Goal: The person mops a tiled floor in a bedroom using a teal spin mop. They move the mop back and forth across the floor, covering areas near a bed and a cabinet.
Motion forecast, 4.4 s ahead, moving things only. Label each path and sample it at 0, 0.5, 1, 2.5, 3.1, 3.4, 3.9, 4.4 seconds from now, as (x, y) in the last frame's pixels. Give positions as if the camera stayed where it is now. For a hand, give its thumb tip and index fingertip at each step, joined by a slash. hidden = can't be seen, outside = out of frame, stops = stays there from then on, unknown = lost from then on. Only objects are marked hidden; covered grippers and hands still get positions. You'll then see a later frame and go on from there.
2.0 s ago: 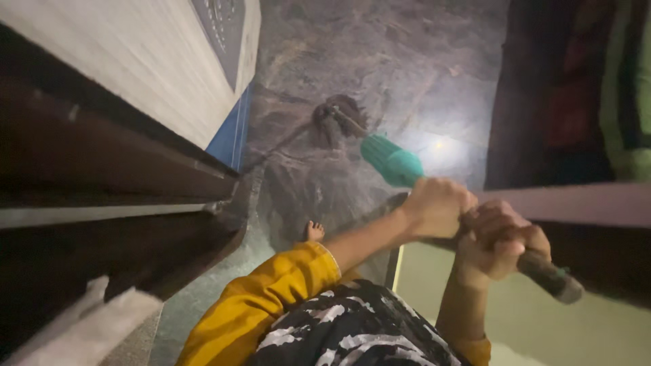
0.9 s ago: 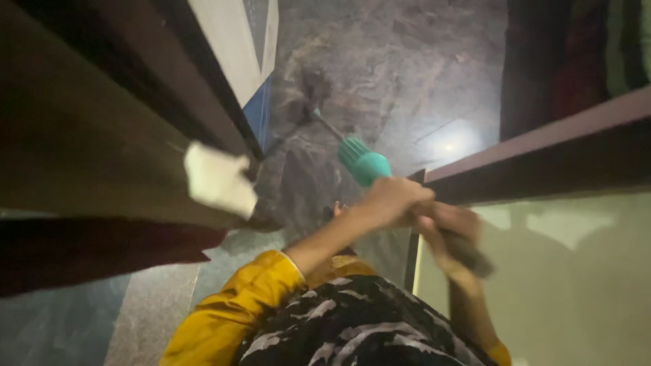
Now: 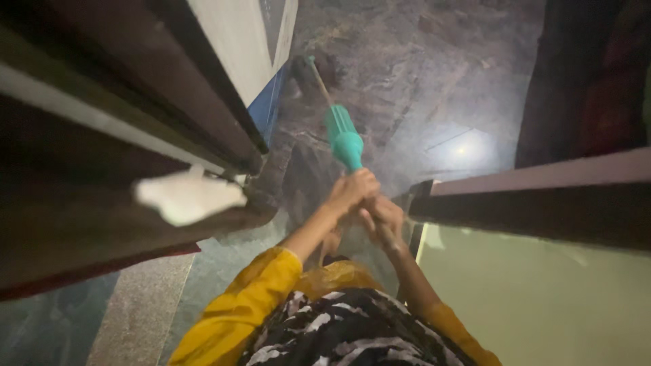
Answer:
teal spin mop: (344, 135) (345, 114) (371, 304) (350, 356) outside outside (412, 242) outside
left hand: (367, 189)/(372, 186) (367, 165)/(365, 161) outside outside outside outside (403, 285)/(408, 271) outside
right hand: (361, 210)/(365, 211) (359, 170)/(364, 177) outside outside outside outside (383, 312)/(394, 317) outside

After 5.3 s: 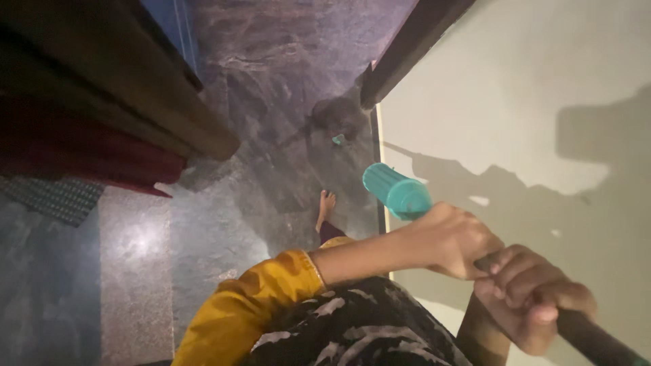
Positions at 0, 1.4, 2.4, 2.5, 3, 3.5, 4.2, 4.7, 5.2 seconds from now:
teal spin mop: (396, 191) (385, 179) (349, 73) (340, 49) (341, 123) (311, 205) (296, 26) outside (288, 57)
left hand: (485, 280)/(482, 260) (433, 241)/(437, 227) (363, 130)/(363, 127) (348, 104)/(349, 101) (385, 172)/(379, 167) (393, 252)/(382, 241) (364, 68)/(366, 65) (299, 37)/(296, 29) (335, 128)/(346, 114)
right hand: (548, 314)/(542, 300) (431, 238)/(436, 253) (340, 133)/(348, 136) (323, 105)/(335, 110) (370, 180)/(379, 178) (387, 304)/(389, 292) (351, 71)/(349, 70) (282, 35)/(284, 32) (315, 109)/(320, 116)

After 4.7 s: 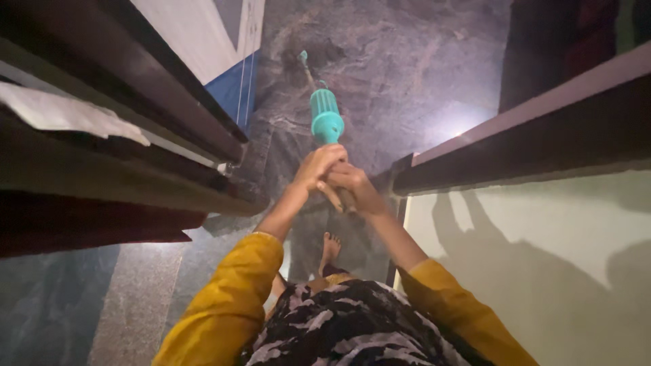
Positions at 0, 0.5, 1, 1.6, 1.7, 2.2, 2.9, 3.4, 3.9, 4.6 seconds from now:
teal spin mop: (325, 115) (318, 237) (328, 214) (345, 6) outside (350, 76) (348, 170) (369, 71) (368, 33) (306, 154)
left hand: (341, 171)/(341, 161) (349, 300)/(364, 289) (392, 283)/(397, 268) (353, 57)/(355, 45) (359, 50)/(356, 44) (363, 133)/(366, 130) (397, 260)/(399, 248) (386, 138)/(386, 137) (386, 90)/(382, 89) (366, 228)/(362, 211)
right hand: (323, 185)/(326, 182) (327, 326)/(330, 336) (373, 312)/(381, 312) (329, 53)/(341, 59) (332, 43)/(346, 48) (342, 149)/(349, 143) (393, 267)/(394, 272) (375, 127)/(379, 135) (371, 74)/(369, 85) (339, 235)/(352, 240)

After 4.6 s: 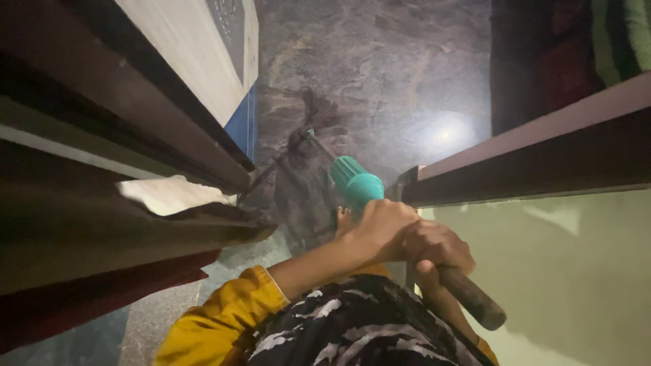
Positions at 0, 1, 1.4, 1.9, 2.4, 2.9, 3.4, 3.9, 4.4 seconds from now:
teal spin mop: (356, 182) outside outside (346, 67) (337, 44) outside outside (361, 48) outside
left hand: (414, 246)/(407, 230) (414, 33)/(408, 24) (352, 46)/(352, 41) (393, 125)/(392, 114) (375, 109)/(383, 98) (336, 8)/(333, 8) (391, 52)/(391, 48) (417, 125)/(414, 122) (402, 44)/(403, 40)
right hand: (422, 263)/(427, 265) outside/(427, 13) (344, 44)/(350, 48) (388, 105)/(391, 115) (370, 80)/(378, 94) outside (383, 42)/(392, 48) (423, 98)/(420, 109) outside/(402, 9)

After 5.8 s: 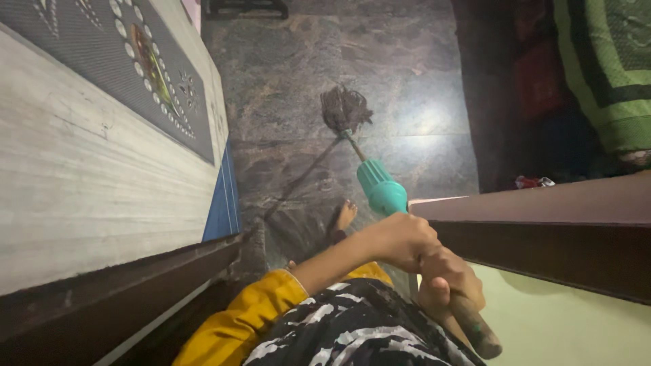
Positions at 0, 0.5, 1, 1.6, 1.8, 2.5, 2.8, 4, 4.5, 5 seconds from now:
teal spin mop: (381, 188) (389, 107) (404, 40) (418, 181) (410, 206) (445, 94) (460, 74) (407, 175) (488, 116) (468, 125)
left hand: (423, 267)/(424, 255) (415, 181)/(410, 179) (409, 106)/(413, 87) (429, 266)/(442, 252) (429, 294)/(433, 281) (429, 160)/(439, 150) (443, 150)/(457, 122) (324, 216)/(368, 212) (454, 168)/(458, 164) (442, 168)/(445, 157)
right hand: (440, 277)/(434, 280) (403, 171)/(409, 177) (402, 98)/(407, 93) (432, 256)/(442, 265) (431, 290)/(438, 302) (430, 145)/(441, 148) (443, 125)/(454, 129) (309, 224)/(332, 228) (428, 156)/(441, 157) (397, 156)/(406, 145)

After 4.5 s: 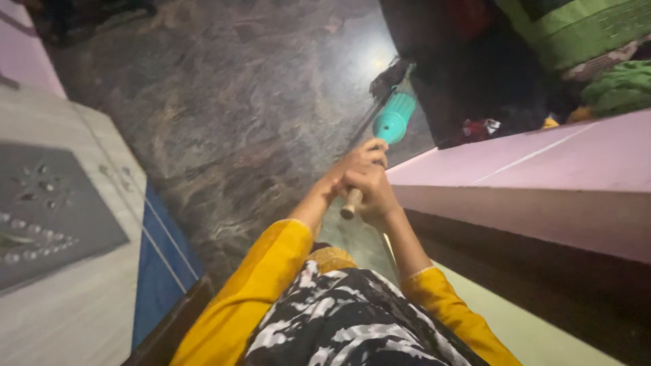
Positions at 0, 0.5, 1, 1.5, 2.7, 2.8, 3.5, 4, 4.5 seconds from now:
teal spin mop: (393, 119) (363, 157) (228, 295) (318, 184) (216, 324) (219, 321) (367, 155) (352, 177) (228, 308)
left hand: (376, 183)/(381, 173) (354, 204)/(354, 189) (216, 324)/(203, 306) (283, 220)/(291, 212) (211, 338)/(210, 317) (205, 330)/(210, 317) (339, 204)/(355, 185) (338, 220)/(334, 207) (200, 329)/(198, 325)
right hand: (336, 193)/(350, 191) (290, 227)/(296, 211) outside (215, 252)/(224, 239) outside outside (297, 215)/(309, 213) (279, 232)/(282, 225) outside

